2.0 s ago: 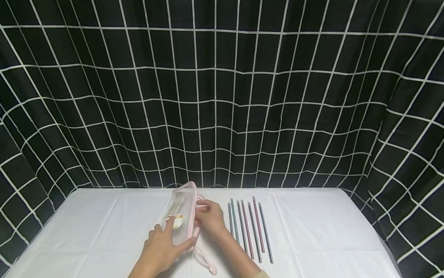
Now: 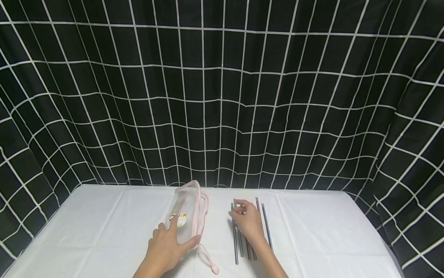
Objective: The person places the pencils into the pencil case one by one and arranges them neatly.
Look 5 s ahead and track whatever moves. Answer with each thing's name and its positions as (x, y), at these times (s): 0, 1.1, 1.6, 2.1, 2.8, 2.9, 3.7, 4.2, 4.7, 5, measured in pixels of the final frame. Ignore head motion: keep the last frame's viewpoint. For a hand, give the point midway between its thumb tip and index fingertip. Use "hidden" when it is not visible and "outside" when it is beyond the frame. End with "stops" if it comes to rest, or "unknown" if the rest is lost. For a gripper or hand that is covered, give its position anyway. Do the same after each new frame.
dark blue pencil: (234, 233) (227, 234) (223, 234) (223, 234) (222, 234) (222, 233) (220, 227) (216, 223) (209, 218) (207, 216)
right hand: (242, 200) (233, 209) (230, 212) (230, 214) (232, 212) (232, 212) (231, 206) (228, 202) (222, 199) (221, 197)

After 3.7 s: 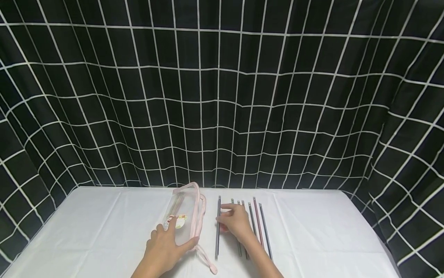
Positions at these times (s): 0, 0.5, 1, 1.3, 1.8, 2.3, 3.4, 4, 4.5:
dark blue pencil: (218, 227) (214, 223) (207, 218) (205, 216) (204, 213) (200, 216) (188, 220) hidden hidden
right hand: (229, 206) (226, 202) (220, 199) (219, 197) (219, 196) (216, 198) (210, 202) (216, 202) (223, 200)

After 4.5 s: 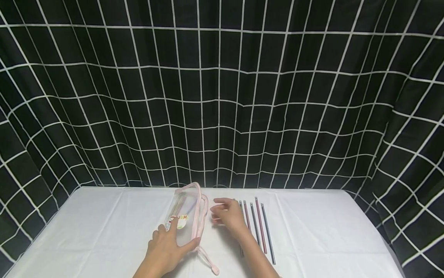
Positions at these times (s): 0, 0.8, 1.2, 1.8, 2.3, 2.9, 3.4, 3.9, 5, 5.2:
teal pencil: (238, 227) (238, 227) (238, 227) (237, 227) (233, 228) (229, 228) (229, 229) (228, 230) (225, 225) (224, 224)
right hand: (225, 200) (238, 196) (242, 196) (241, 198) (238, 202) (233, 207) (234, 207) (235, 207) (234, 202) (233, 201)

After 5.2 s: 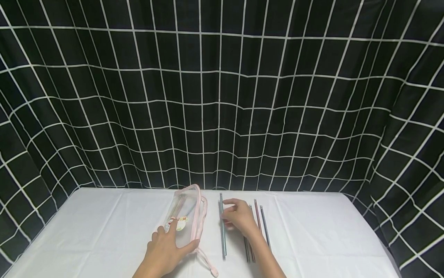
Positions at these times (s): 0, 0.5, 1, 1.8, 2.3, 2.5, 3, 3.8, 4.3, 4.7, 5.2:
teal pencil: (223, 225) (219, 223) (214, 223) (207, 218) (203, 214) (200, 214) (196, 219) (190, 220) hidden hidden hidden
right hand: (233, 203) (230, 200) (226, 200) (221, 197) (218, 195) (217, 196) (212, 199) (213, 202) (222, 203) (229, 201) (242, 197)

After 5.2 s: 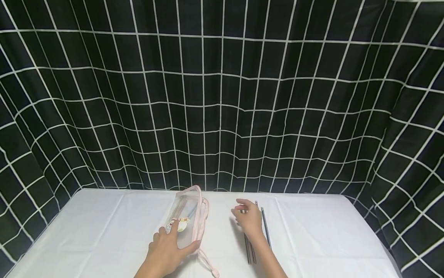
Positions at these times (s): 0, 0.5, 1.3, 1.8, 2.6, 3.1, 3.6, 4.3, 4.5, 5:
dark gray pencil: (245, 234) (245, 234) (240, 235) (237, 236) (237, 236) (234, 237) (232, 233) (225, 229) (222, 226) (215, 221)
right hand: (243, 198) (249, 200) (243, 208) (240, 212) (241, 214) (240, 212) (240, 208) (235, 204) (232, 202) (227, 198)

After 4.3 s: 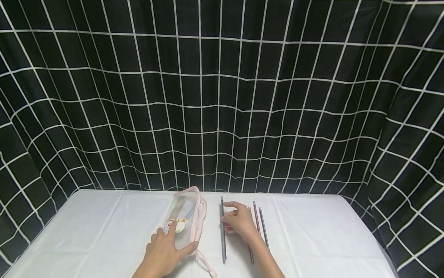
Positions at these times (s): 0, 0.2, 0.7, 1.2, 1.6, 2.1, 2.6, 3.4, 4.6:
dark gray pencil: (223, 229) (220, 226) (212, 222) (209, 221) (208, 217) (204, 216) (199, 219) (193, 222) (188, 224)
right hand: (233, 205) (230, 202) (225, 198) (224, 196) (224, 196) (221, 196) (218, 199) (212, 201) (213, 203)

